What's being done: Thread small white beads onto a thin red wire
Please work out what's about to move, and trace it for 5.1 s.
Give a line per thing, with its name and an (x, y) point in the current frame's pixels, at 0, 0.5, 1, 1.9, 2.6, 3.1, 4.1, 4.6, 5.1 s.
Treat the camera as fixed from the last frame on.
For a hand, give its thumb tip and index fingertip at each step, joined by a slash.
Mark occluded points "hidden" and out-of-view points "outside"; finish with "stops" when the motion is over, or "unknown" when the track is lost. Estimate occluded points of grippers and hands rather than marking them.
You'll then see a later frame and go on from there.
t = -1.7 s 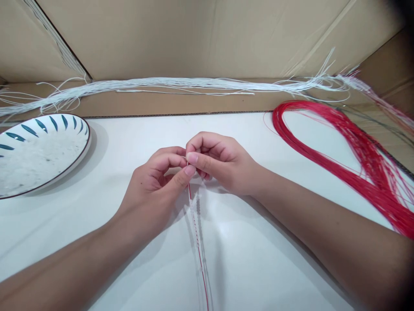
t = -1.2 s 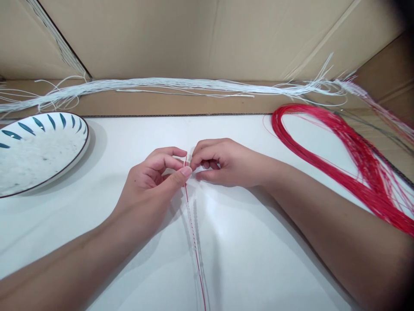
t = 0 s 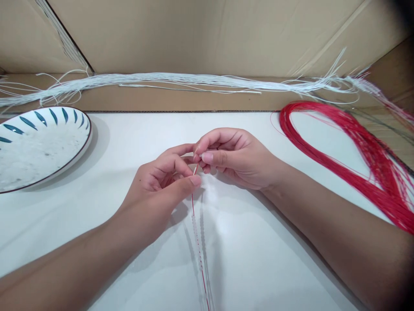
left hand: (203, 174)/(196, 187) (204, 181)/(196, 194) stops
right hand: (199, 159)/(200, 155) (200, 170)/(205, 162) (198, 174)/(202, 165) (196, 175)/(198, 165) (195, 176)/(197, 166) (196, 175)/(191, 162) (196, 173)/(197, 161) stops

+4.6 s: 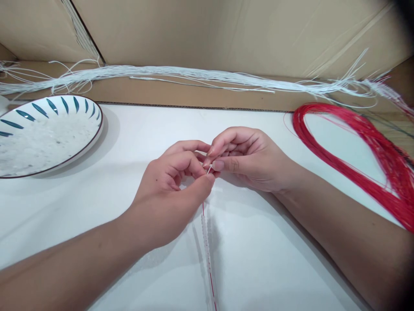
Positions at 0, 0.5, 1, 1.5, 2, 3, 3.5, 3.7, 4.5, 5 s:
beaded red wire with white strand: (206, 235) (206, 235) (204, 235) (205, 236) (211, 233) (216, 236) (218, 234) (223, 234) (217, 224) (214, 224)
left hand: (214, 176)/(206, 193) (215, 176)/(208, 192) (215, 176)/(207, 193) (213, 180)/(205, 196) (216, 176)/(209, 191) (222, 172)/(214, 186) (217, 158)/(212, 176) (218, 167)/(217, 186) (212, 167)/(207, 180) (213, 169)/(206, 181)
right hand: (212, 167)/(216, 156) (212, 168)/(214, 155) (211, 173)/(215, 163) (212, 174)/(213, 166) (212, 172)/(210, 154) (209, 169)/(202, 140) (212, 170)/(213, 139) (211, 167)/(218, 138) (206, 164)/(214, 136) (205, 168)/(205, 135)

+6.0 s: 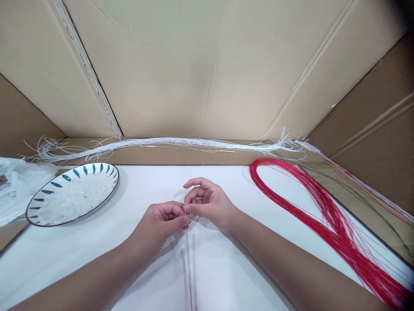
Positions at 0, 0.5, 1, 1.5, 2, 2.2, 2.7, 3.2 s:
beaded red wire with white strand: (188, 259) (188, 260) (191, 266) (201, 251) (189, 230) (189, 228) (191, 227) (186, 225)
left hand: (192, 217)/(186, 227) (192, 217)/(184, 223) (187, 213)/(185, 219) (189, 207)/(197, 216) (198, 221)/(193, 223) (200, 227)/(193, 229) (197, 221)/(181, 217) (186, 213)/(158, 223)
right hand: (183, 211)/(184, 189) (188, 209)/(182, 214) (189, 212)/(185, 219) (205, 183)/(204, 191) (199, 177)/(196, 175) (178, 197)/(181, 212) (193, 180)/(183, 189) (180, 211)/(184, 209)

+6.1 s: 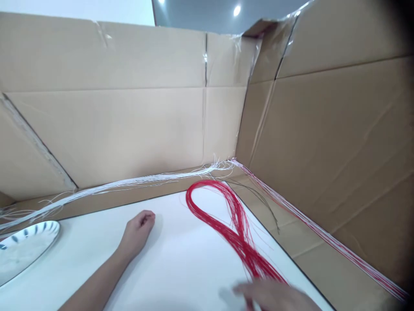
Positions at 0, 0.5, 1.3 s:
left hand: (157, 212)/(156, 215) (180, 247)/(182, 237) (213, 221)/(217, 205)
right hand: (218, 272)/(214, 270) (175, 207)/(180, 200) (195, 180)/(198, 183)

